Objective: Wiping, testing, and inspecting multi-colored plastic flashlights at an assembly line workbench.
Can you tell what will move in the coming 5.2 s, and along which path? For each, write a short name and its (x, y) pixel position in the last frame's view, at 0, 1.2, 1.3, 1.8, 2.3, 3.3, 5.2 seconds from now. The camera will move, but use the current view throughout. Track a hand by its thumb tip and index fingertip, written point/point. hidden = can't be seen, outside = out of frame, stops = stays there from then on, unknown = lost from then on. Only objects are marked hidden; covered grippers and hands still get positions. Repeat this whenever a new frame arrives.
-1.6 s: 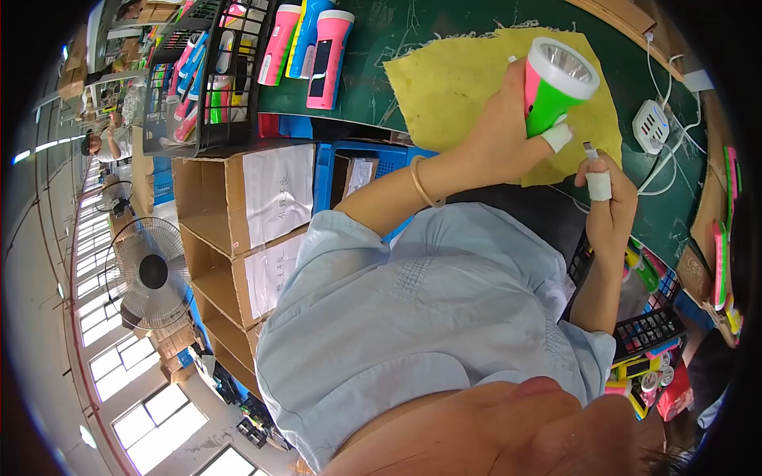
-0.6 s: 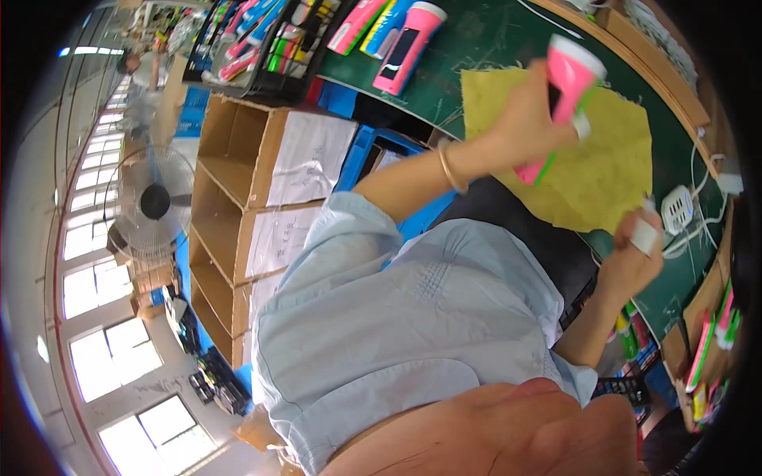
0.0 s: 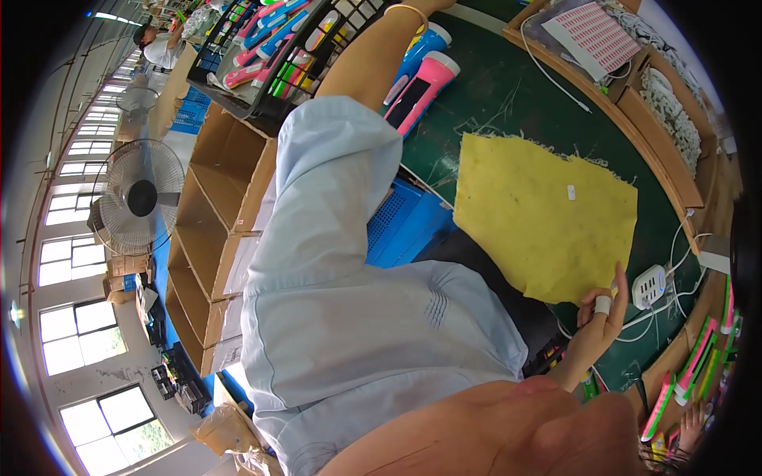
yellow and green flashlight: hidden (587, 244) (596, 239) (599, 196) (577, 158) (573, 239) (580, 237)
white USB charging cable: (611, 293) (604, 295) (605, 291) (616, 306) (605, 291) (556, 317) (591, 258)
left hand: outside (614, 238)/(608, 238) (627, 233)/(622, 235) (619, 196)/(615, 170) (603, 172)/(576, 125) (592, 234)/(603, 215) (572, 265)/(580, 204)
right hand: (604, 297)/(617, 267) (589, 295)/(592, 278) (585, 293)/(588, 279) (615, 307)/(621, 283) (604, 291)/(603, 280) (520, 310)/(560, 291) (593, 268)/(591, 268)

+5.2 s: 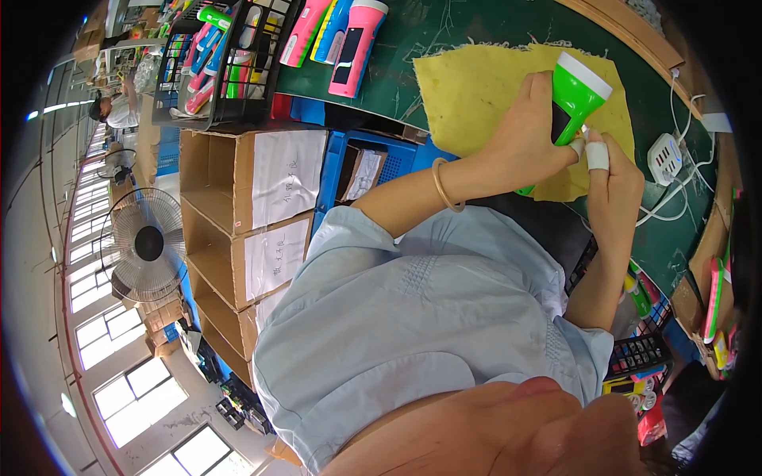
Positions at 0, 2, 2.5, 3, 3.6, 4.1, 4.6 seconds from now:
blue and yellow flashlight: hidden outside (574, 153) (589, 103) (552, 42) (564, 97) (574, 108)
white USB charging cable: (587, 134) (640, 149) (603, 202) (618, 170) (641, 167) (583, 133) (532, 229)
left hand: (571, 150)/(551, 83) outside (570, 145)/(581, 126) (604, 65)/(609, 87) (584, 42)/outside (567, 56)/(589, 75) (587, 62)/(592, 83)
right hand: (593, 143)/(592, 146) (620, 157)/(619, 130) (561, 166)/(573, 145) (591, 175)/(593, 164) (638, 173)/(625, 154) (592, 144)/(592, 133) (544, 236)/(541, 223)

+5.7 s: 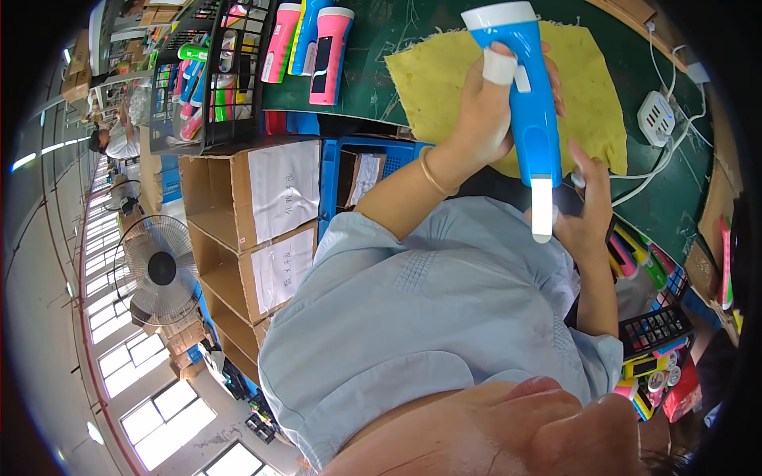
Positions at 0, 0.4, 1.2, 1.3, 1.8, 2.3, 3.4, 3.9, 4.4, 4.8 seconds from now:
blue and yellow flashlight: (530, 101) (562, 182) (559, 104) (554, 110) (558, 100) (199, 44) hidden hidden hidden hidden
pink and green flashlight: hidden hidden hidden hidden hidden hidden (574, 60) (537, 88) (557, 81) (557, 112)
white USB charging cable: (576, 178) (615, 172) (611, 152) (598, 138) (575, 122) (640, 146) (633, 144) (606, 129) (601, 149) (636, 125)
left hand: (500, 47)/(548, 51) (562, 211)/(579, 146) (575, 144)/(554, 60) (574, 141)/(554, 65) (567, 138)/(542, 65) (185, 39)/(189, 36) (547, 66)/(563, 90) (557, 83)/(554, 69) (567, 42)/(584, 64) (584, 115)/(577, 91)
right hand: (525, 202)/(570, 140) (547, 175)/(561, 141) (613, 164)/(603, 163) (601, 154)/(594, 156) (575, 127)/(579, 128) (634, 150)/(620, 149) (593, 92)/(574, 76) (586, 142)/(583, 117) (596, 153)/(585, 135) (640, 104)/(624, 82)

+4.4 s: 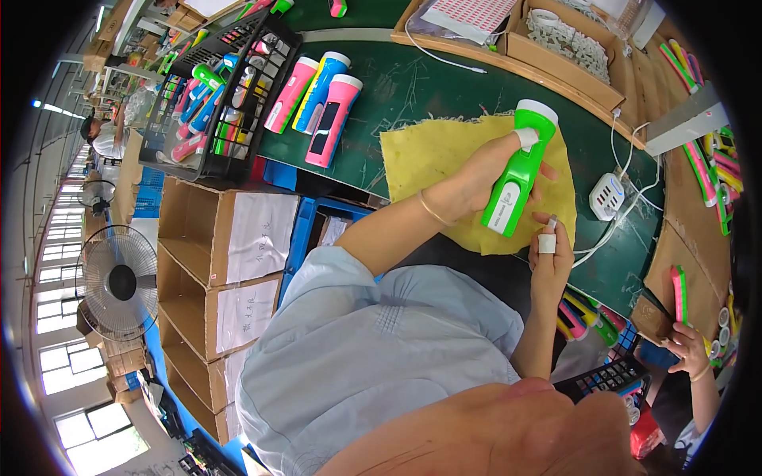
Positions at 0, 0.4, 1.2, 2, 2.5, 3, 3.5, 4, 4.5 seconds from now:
pink and green flashlight: (520, 169) (517, 195) (506, 237) (511, 166) (493, 140) (492, 165) (529, 240) (512, 181) (502, 186)
white USB charging cable: (551, 225) (583, 202) (545, 241) (558, 228) (548, 210) (502, 245) (582, 246) (542, 229) (523, 199)
left hand: (534, 136)/(545, 154) (539, 198)/(536, 177) (516, 251)/(519, 221) (525, 158)/(522, 136) (516, 130)/(492, 107) (487, 123)/(510, 136) (520, 276)/(537, 211) (522, 218)/(508, 161) (511, 212)/(501, 163)
right hand: (547, 228)/(539, 213) (589, 185)/(578, 167) (535, 193)/(529, 186) (556, 231)/(553, 208) (549, 213)/(549, 205) (499, 258)/(498, 239) (491, 254)/(512, 225) (542, 236)/(533, 238) (525, 211)/(522, 212)

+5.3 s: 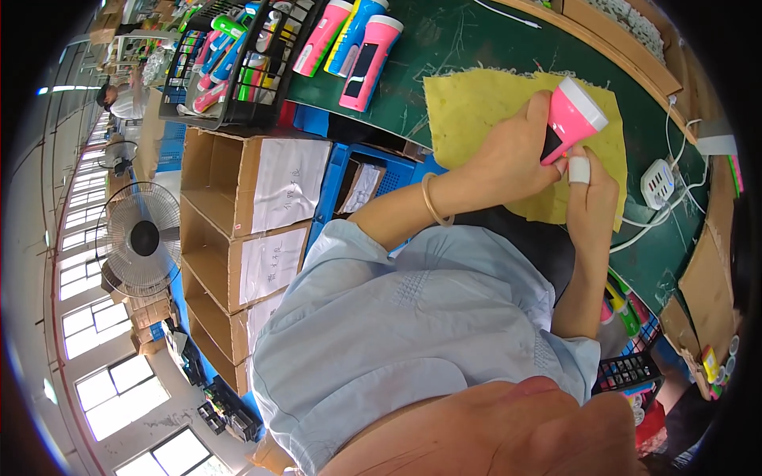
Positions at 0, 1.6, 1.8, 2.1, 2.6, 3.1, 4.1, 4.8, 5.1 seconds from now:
pink and green flashlight: (560, 133) outside outside (237, 20) stops
pink and green flashlight: hidden outside outside outside outside (560, 181) (568, 94) (577, 141) (573, 128)
white USB charging cable: (576, 152) (614, 196) (612, 188) (617, 203) (630, 197) (596, 174) (645, 207) (571, 219) (609, 231)
left hand: (560, 167)/(547, 106) outside outside outside outside (579, 183)/(586, 160) (591, 93)/(547, 14) (592, 112)/(595, 123) (556, 71)/(581, 99)
right hand: (571, 156)/(565, 160) (606, 200)/(599, 202) (606, 195)/(599, 194) (612, 203)/(615, 173) (622, 179)/(618, 157) (561, 188)/(579, 166) (641, 213)/(628, 199) (573, 211)/(575, 201) (539, 228)/(549, 198)

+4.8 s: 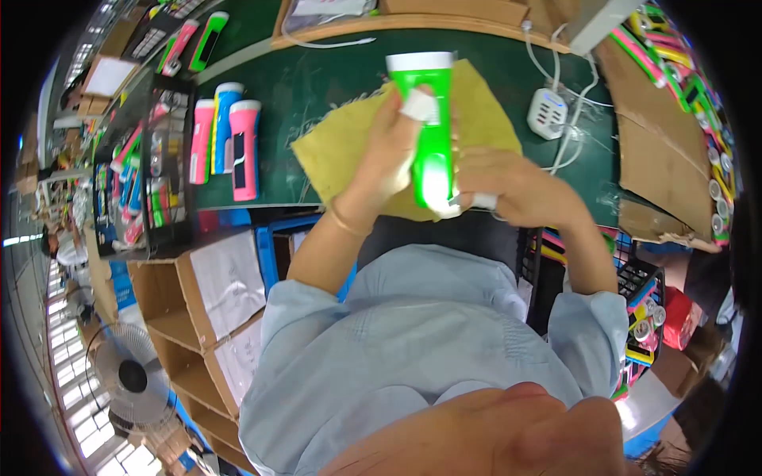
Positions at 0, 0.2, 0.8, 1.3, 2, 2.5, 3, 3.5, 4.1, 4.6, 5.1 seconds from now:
pink and green flashlight: (429, 129) (418, 120) (408, 148) (408, 170) (441, 163) (445, 145) (442, 156) (407, 145) (432, 150) (413, 141) (417, 154)
white USB charging cable: (467, 200) (512, 189) (463, 163) (472, 181) (471, 157) (475, 146) (468, 145) (520, 151) (488, 177) (462, 141) (490, 176)
left hand: (435, 90)/(451, 95) (383, 74)/(425, 82) (371, 107)/(430, 100) (395, 132)/(448, 123) (473, 181)/(446, 131) (467, 166)/(438, 111) (466, 169)/(438, 123) (423, 115)/(413, 109) (391, 95)/(423, 99) (335, 84)/(413, 75) (343, 99)/(429, 108)
right hand: (465, 192)/(461, 182) (442, 225)/(431, 196) (448, 185)/(460, 162) (475, 187)/(469, 192) (477, 164)/(475, 166) (480, 152)/(482, 156) (471, 143)/(469, 145) (523, 166)/(507, 145) (442, 170)/(433, 148) (431, 182)/(439, 154) (439, 167)/(433, 153)

